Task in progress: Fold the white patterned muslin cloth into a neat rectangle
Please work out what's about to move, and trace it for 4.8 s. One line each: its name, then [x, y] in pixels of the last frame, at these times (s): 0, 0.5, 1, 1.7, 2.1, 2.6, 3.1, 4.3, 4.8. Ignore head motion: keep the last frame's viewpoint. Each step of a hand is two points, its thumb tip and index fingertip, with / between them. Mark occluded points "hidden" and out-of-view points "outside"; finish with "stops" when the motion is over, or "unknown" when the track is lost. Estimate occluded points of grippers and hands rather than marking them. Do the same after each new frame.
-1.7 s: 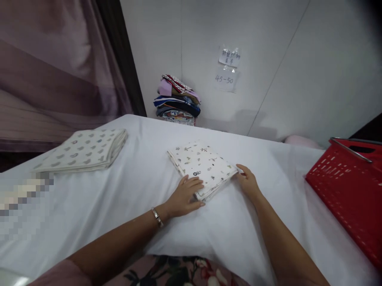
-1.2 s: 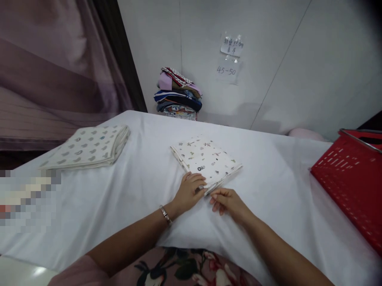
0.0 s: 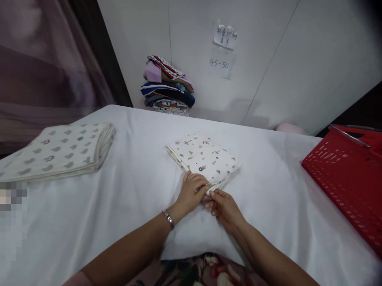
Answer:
left hand: [208, 185]/[210, 187] [204, 190]/[212, 189] [207, 195]/[213, 191] [208, 195]/[213, 194] [208, 195]/[211, 193] [208, 191]/[210, 193] [210, 196]/[210, 193] [205, 188]/[205, 189] [207, 191]/[209, 188]
right hand: [210, 191]/[209, 193] [214, 193]/[214, 198] stops

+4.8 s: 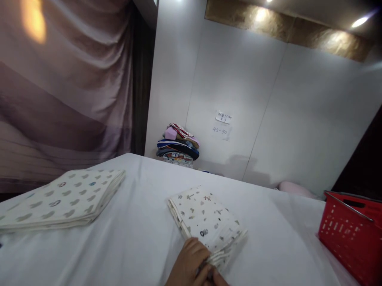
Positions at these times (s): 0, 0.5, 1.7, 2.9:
white muslin cloth with small colorful prints: [206, 222] [207, 222] [214, 229] [209, 228]

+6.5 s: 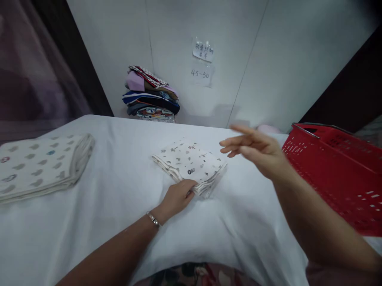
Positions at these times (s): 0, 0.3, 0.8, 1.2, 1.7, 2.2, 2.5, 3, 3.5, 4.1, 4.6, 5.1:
white muslin cloth with small colorful prints: [191, 164] [192, 163] [195, 160] [196, 160] [196, 160] [200, 158] [199, 157] [200, 161] [200, 163] [199, 162] [219, 151] [219, 145]
left hand: [190, 192]/[197, 185] [190, 187]/[196, 180] [190, 166]/[194, 159] [192, 158]/[194, 152] [201, 180]/[207, 174] [201, 177]/[205, 169] [202, 176]/[206, 169] [203, 181]/[207, 174] [209, 187]/[208, 172] [200, 171]/[205, 162] [206, 106]/[199, 103] [201, 109]/[198, 108]

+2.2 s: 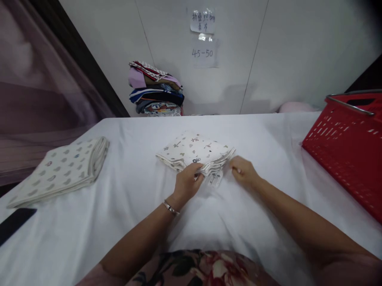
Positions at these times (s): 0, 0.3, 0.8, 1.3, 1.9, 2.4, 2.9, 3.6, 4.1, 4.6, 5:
white muslin cloth with small colorful prints: [196, 154] [196, 153] [194, 159] [193, 162] [194, 159] [198, 154] [212, 141] [202, 156] stops
left hand: [198, 174]/[203, 166] [199, 174]/[204, 166] [199, 180]/[203, 172] [204, 187]/[204, 171] [191, 171]/[196, 162] [166, 100]/[166, 96] [183, 100]/[182, 99] [178, 168]/[186, 162] [177, 182]/[188, 173] [187, 183]/[190, 174] [187, 185]/[191, 174]
right hand: [234, 169]/[228, 169] [216, 187]/[209, 184] [213, 187]/[205, 184] [214, 184]/[208, 182] [230, 176]/[229, 156] [258, 129]/[259, 112] [246, 108]/[246, 94] [233, 168]/[225, 162] [234, 181]/[222, 172] [215, 179]/[208, 170] [226, 176]/[214, 169]

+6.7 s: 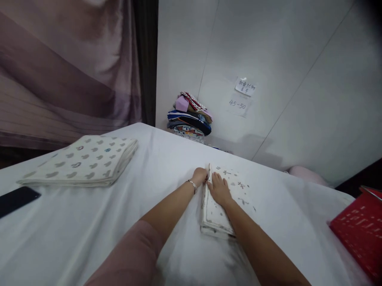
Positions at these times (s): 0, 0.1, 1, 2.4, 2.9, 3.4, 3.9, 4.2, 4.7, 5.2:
right hand: [208, 182]/[211, 174] [208, 183]/[211, 174] [208, 184]/[207, 173] [216, 183]/[212, 175] [218, 187]/[213, 184] [213, 216]/[212, 222] [207, 225]/[205, 227] [215, 207]/[213, 214] [204, 176]/[206, 168] [202, 175]/[205, 167]

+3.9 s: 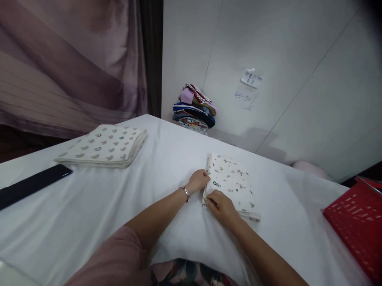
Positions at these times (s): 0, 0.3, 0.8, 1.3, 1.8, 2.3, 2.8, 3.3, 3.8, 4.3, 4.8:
white muslin cloth with small colorful prints: [231, 185] [228, 183] [225, 184] [226, 186] [228, 186] [230, 187] [238, 190] [240, 189] [239, 188] [238, 189] [238, 192]
left hand: [207, 179]/[207, 179] [210, 179]/[207, 179] [209, 180]/[208, 180] [209, 181]/[208, 179] [208, 179]/[208, 180] [209, 179]/[207, 177] [219, 189]/[216, 188] [237, 222]/[239, 217] [236, 219]/[237, 217] [235, 220]/[237, 219] [234, 215]/[235, 219]
right hand: [208, 202]/[206, 203] [215, 188]/[213, 194] [207, 164]/[209, 157] [205, 163]/[208, 156] [235, 184]/[236, 176] [247, 198]/[253, 187] [268, 204]/[266, 198] [269, 224]/[270, 208] [270, 220]/[268, 206] [272, 220]/[267, 211] [266, 212]/[263, 195]

